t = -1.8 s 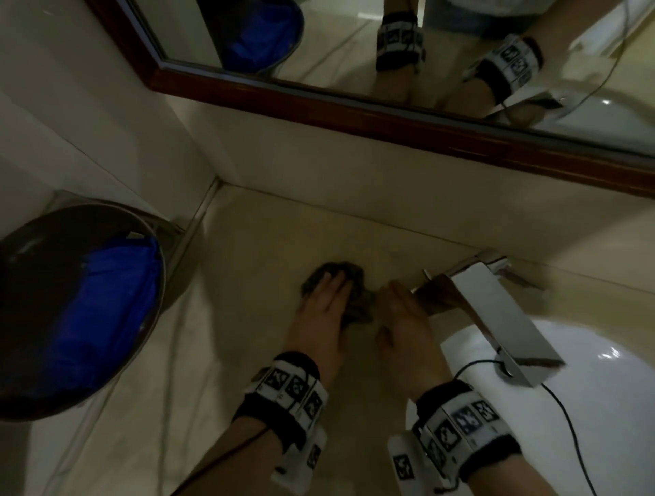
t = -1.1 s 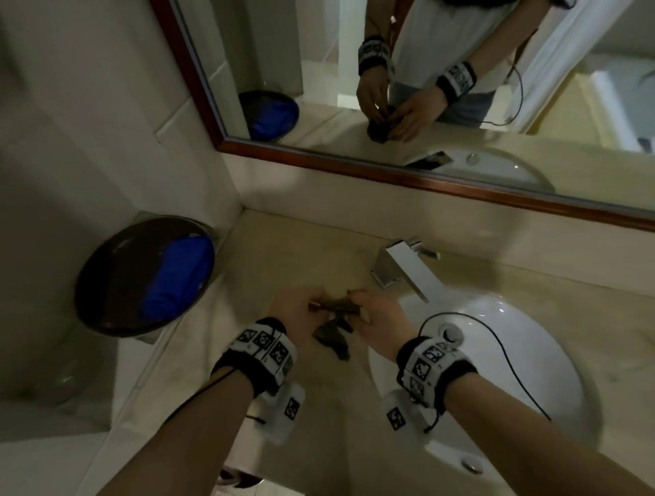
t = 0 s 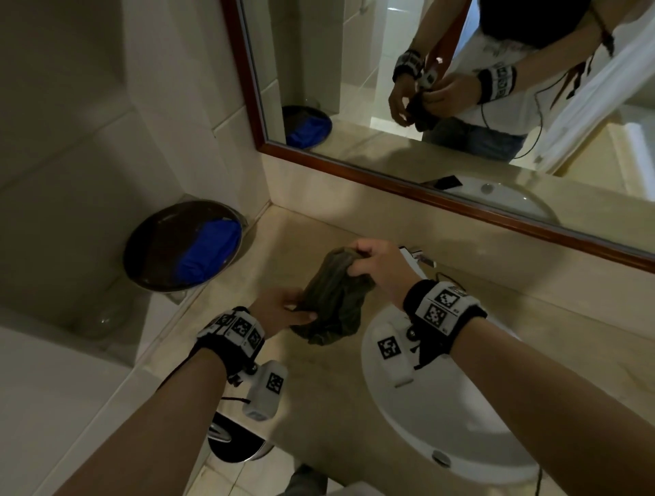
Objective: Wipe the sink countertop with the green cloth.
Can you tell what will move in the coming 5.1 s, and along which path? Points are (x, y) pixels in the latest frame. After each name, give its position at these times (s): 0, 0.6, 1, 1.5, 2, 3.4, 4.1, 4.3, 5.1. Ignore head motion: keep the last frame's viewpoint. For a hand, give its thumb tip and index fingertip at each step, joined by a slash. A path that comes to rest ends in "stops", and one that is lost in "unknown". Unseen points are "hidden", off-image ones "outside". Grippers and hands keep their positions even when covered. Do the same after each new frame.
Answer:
dark green cloth: (334, 297) (308, 272) (300, 214) (299, 342) (304, 362) (286, 350) (333, 345) (336, 343) (320, 271)
left hand: (315, 316)/(318, 303) (279, 257)/(276, 252) (262, 214)/(264, 207) (282, 373)/(286, 359) (253, 324)/(252, 313) (279, 319)/(265, 303) (329, 355)/(323, 343) (357, 360)/(349, 334) (342, 283)/(342, 260)
right hand: (346, 270)/(340, 263) (340, 261)/(342, 253) (335, 195)/(336, 186) (351, 363)/(344, 358) (352, 330)/(355, 326) (272, 312)/(260, 300) (357, 314)/(342, 315) (389, 323)/(366, 320) (379, 339)/(372, 312)

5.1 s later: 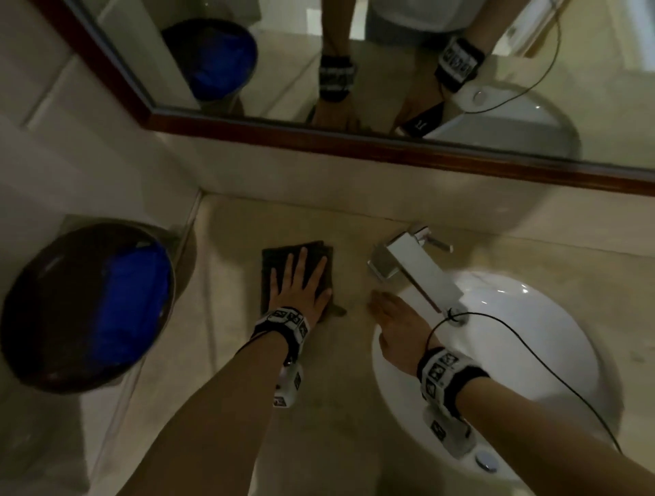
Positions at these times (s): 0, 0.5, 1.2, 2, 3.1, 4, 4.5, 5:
dark green cloth: (297, 280) (299, 314) (324, 254) (291, 332) (255, 354) (223, 332) (193, 341) (185, 427)
left hand: (330, 289)/(321, 257) (331, 325)/(324, 289) (352, 265)/(350, 236) (320, 345)/(317, 313) (289, 357)/(277, 329) (257, 330)/(239, 302) (221, 340)/(206, 311) (225, 421)/(207, 388)
right hand: (392, 351)/(375, 316) (358, 330)/(360, 290) (364, 331)/(362, 292) (355, 335)/(360, 293) (356, 338)/(361, 296) (356, 336)/(362, 295) (338, 387)/(339, 347) (351, 429)/(349, 385)

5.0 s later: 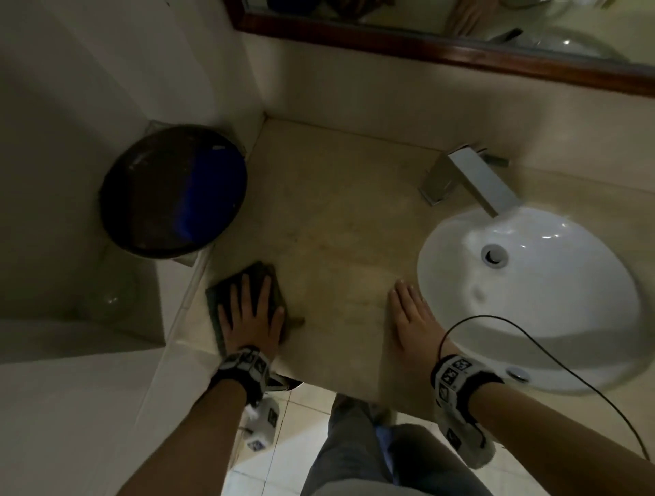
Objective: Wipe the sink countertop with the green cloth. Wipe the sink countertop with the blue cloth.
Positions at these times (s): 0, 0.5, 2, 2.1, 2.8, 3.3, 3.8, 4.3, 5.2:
dark green cloth: (247, 309) (343, 362) (370, 333) (354, 310) (338, 219) (423, 357) (524, 413) (535, 422) (535, 422)
left hand: (281, 308)/(264, 282) (382, 378)/(365, 339) (397, 358)/(406, 324) (386, 330)/(385, 294) (372, 229)/(362, 201) (459, 389)/(461, 349) (583, 447)/(562, 388) (472, 392)/(469, 360) (173, 221)/(169, 205)
right hand: (395, 326)/(396, 287) (406, 373)/(410, 332) (457, 385)/(459, 350) (457, 384)/(460, 347) (474, 359)/(466, 355) (488, 363)/(472, 353) (563, 400)/(547, 370) (491, 369)/(475, 347) (214, 202)/(211, 195)

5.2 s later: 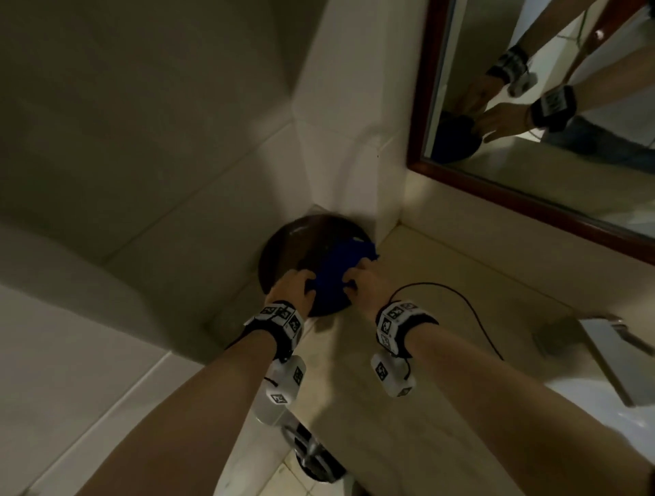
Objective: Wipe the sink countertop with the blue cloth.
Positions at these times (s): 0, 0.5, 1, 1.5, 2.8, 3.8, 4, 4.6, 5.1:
blue cloth: (337, 272) (350, 256) (450, 307) outside outside outside outside outside outside
left hand: (311, 289)/(311, 275) (323, 274)/(324, 270) (444, 295)/(440, 308) outside outside outside outside outside outside
right hand: (346, 286)/(345, 278) (333, 274)/(333, 269) (487, 272)/(487, 271) outside outside outside outside outside outside

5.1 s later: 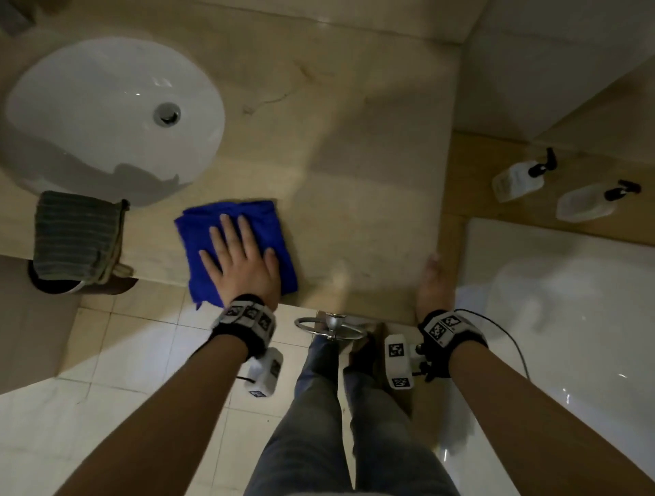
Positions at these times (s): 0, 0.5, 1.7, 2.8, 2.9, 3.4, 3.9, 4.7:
blue cloth: (236, 253) (367, 280) (409, 140) (412, 124) (412, 128) (360, 100) (426, 104) (412, 76)
left hand: (269, 249)/(240, 220) (396, 303)/(389, 262) (438, 154)/(439, 119) (433, 144)/(439, 111) (433, 152)/(441, 119) (382, 115)/(378, 83) (453, 124)/(457, 90) (440, 81)/(436, 46)
right hand: (439, 257)/(433, 264) (439, 249)/(420, 249) (437, 206)/(444, 199) (437, 200)/(440, 190) (434, 200)/(428, 199) (450, 198)/(423, 209) (450, 198)/(431, 203) (452, 190)/(427, 204)

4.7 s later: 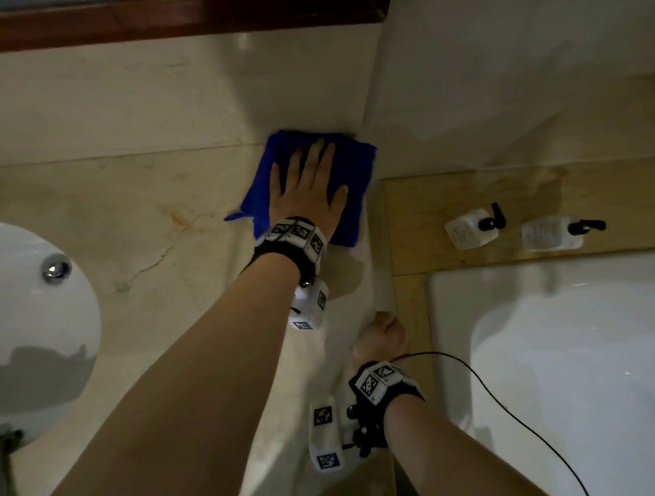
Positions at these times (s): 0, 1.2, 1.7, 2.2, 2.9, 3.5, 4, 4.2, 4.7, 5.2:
blue cloth: (309, 187) (229, 359) (220, 300) (143, 357) (156, 377) (128, 267) (161, 279) (123, 213) (36, 201) (45, 202)
left hand: (342, 187)/(327, 145) (265, 353)/(238, 316) (256, 294)/(227, 256) (180, 347)/(150, 311) (196, 389)/(185, 341) (160, 263)/(137, 221) (189, 283)/(186, 247) (152, 214)/(146, 174) (54, 214)/(42, 172) (54, 206)/(36, 167)
right hand: (389, 314)/(370, 317) (363, 331)/(383, 319) (385, 322)/(395, 318) (485, 398)/(477, 415) (222, 315)/(250, 277) (229, 315)/(251, 280) (210, 304)/(228, 262) (148, 265)/(157, 211) outside/(33, 170) (18, 210)/(62, 186)

